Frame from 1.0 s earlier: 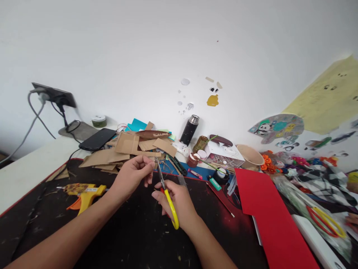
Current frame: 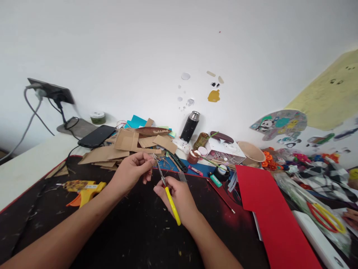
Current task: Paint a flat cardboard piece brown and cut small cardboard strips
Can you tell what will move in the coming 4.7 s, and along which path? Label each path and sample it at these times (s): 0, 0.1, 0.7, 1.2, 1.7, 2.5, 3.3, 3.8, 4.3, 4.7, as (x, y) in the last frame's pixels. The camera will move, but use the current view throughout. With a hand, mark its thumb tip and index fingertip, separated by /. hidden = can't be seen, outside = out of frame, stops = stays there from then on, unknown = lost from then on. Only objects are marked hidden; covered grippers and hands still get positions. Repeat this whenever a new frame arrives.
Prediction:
scissors with red and yellow handles: (167, 189) (167, 190) (168, 189) (167, 189) (172, 182) (178, 179) (173, 183) (168, 188) stops
small cardboard strip: (155, 161) (155, 161) (157, 161) (157, 161) (162, 171) (167, 180) (158, 161) stops
left hand: (161, 161)/(151, 165) (161, 161)/(151, 165) (161, 161)/(152, 165) (161, 163)/(152, 166) (162, 163)/(155, 164) (172, 180)/(165, 183) (162, 160)/(154, 165) (163, 161)/(155, 166) stops
right hand: (152, 188)/(156, 191) (152, 188)/(157, 191) (157, 186)/(162, 193) (159, 187)/(163, 194) (159, 178)/(165, 186) (163, 173)/(167, 179) (169, 174)/(158, 179) (153, 184)/(157, 188) (153, 186)/(157, 190) (152, 186)/(158, 192)

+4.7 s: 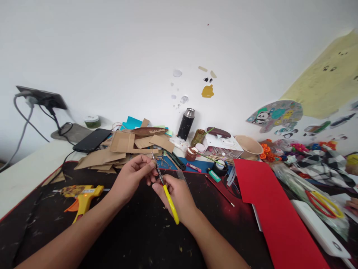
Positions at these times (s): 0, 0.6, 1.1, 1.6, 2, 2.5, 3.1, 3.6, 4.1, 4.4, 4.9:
scissors with red and yellow handles: (165, 188) (165, 188) (165, 188) (165, 188) (169, 184) (177, 176) (177, 176) (176, 177) (176, 176) (178, 175) (175, 177)
small cardboard strip: (155, 162) (155, 163) (155, 163) (155, 163) (156, 163) (164, 169) (166, 172) (166, 176) (166, 176) (167, 174) (164, 173)
left hand: (159, 162)/(152, 168) (159, 163)/(152, 168) (160, 163)/(152, 169) (160, 163)/(153, 169) (161, 162)/(153, 167) (166, 170)/(160, 173) (170, 174)/(161, 178) (172, 180)/(164, 183) (172, 180)/(164, 182) (171, 176)/(164, 181) (168, 172)/(162, 174)
right hand: (149, 186)/(156, 191) (151, 186)/(156, 191) (151, 186)/(156, 190) (155, 186)/(162, 193) (157, 180)/(163, 189) (164, 169)/(166, 177) (165, 169)/(167, 177) (163, 170)/(166, 177) (165, 169)/(167, 177) (168, 167)/(170, 175) (165, 168)/(167, 178)

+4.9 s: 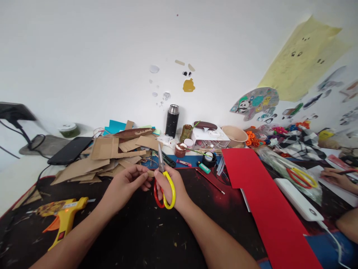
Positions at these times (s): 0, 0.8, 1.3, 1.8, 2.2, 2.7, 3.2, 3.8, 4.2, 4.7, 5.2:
scissors with red and yellow handles: (163, 175) (163, 176) (162, 175) (163, 175) (163, 175) (163, 174) (162, 176) (160, 179) (163, 176) (160, 178) (148, 185)
small cardboard strip: (151, 173) (150, 174) (152, 174) (152, 175) (152, 173) (151, 173) (151, 175) (149, 177) (151, 173) (138, 166) (131, 162)
left hand: (153, 172)/(150, 174) (154, 175)/(155, 170) (155, 175)/(154, 173) (155, 175)/(153, 174) (154, 173)/(152, 172) (154, 174)/(153, 172) (155, 174)/(154, 173) (152, 172)/(147, 176) (152, 170)/(148, 179) (142, 161)/(138, 167) (129, 156)/(125, 156)
right hand: (150, 168)/(155, 177) (148, 172)/(153, 178) (149, 172)/(154, 179) (149, 171)/(154, 178) (150, 169)/(154, 176) (150, 169)/(154, 177) (147, 171)/(151, 177) (144, 177)/(149, 180) (149, 169)/(153, 176) (145, 175)/(149, 181) (137, 193)/(144, 182)

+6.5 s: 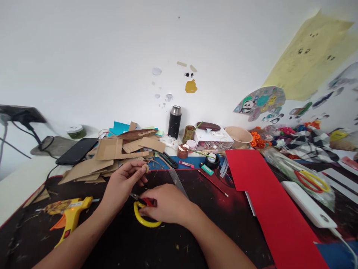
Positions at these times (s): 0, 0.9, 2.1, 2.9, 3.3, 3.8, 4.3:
small cardboard strip: (147, 168) (150, 172) (155, 175) stops
left hand: (150, 166)/(147, 165) (154, 170)/(150, 168) (155, 176)/(155, 174) (155, 175)/(153, 172) (156, 176)/(155, 174) (156, 176)/(156, 171) (157, 175)/(153, 173)
right hand: (138, 213)/(139, 204) (153, 176)/(153, 177) (157, 177)/(157, 180) (157, 174)/(159, 180) (156, 176)/(157, 177) (159, 175)/(160, 178) (158, 170)/(160, 175)

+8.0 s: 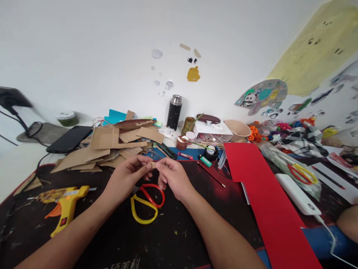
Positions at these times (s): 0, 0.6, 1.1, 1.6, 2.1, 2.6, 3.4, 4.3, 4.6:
left hand: (157, 165)/(154, 163) (155, 169)/(155, 164) (153, 168)/(153, 164) (153, 168)/(154, 161) (153, 170)/(155, 162) (156, 165)/(151, 170) (156, 165)/(148, 171) (154, 170)/(155, 165) (152, 168)/(154, 164)

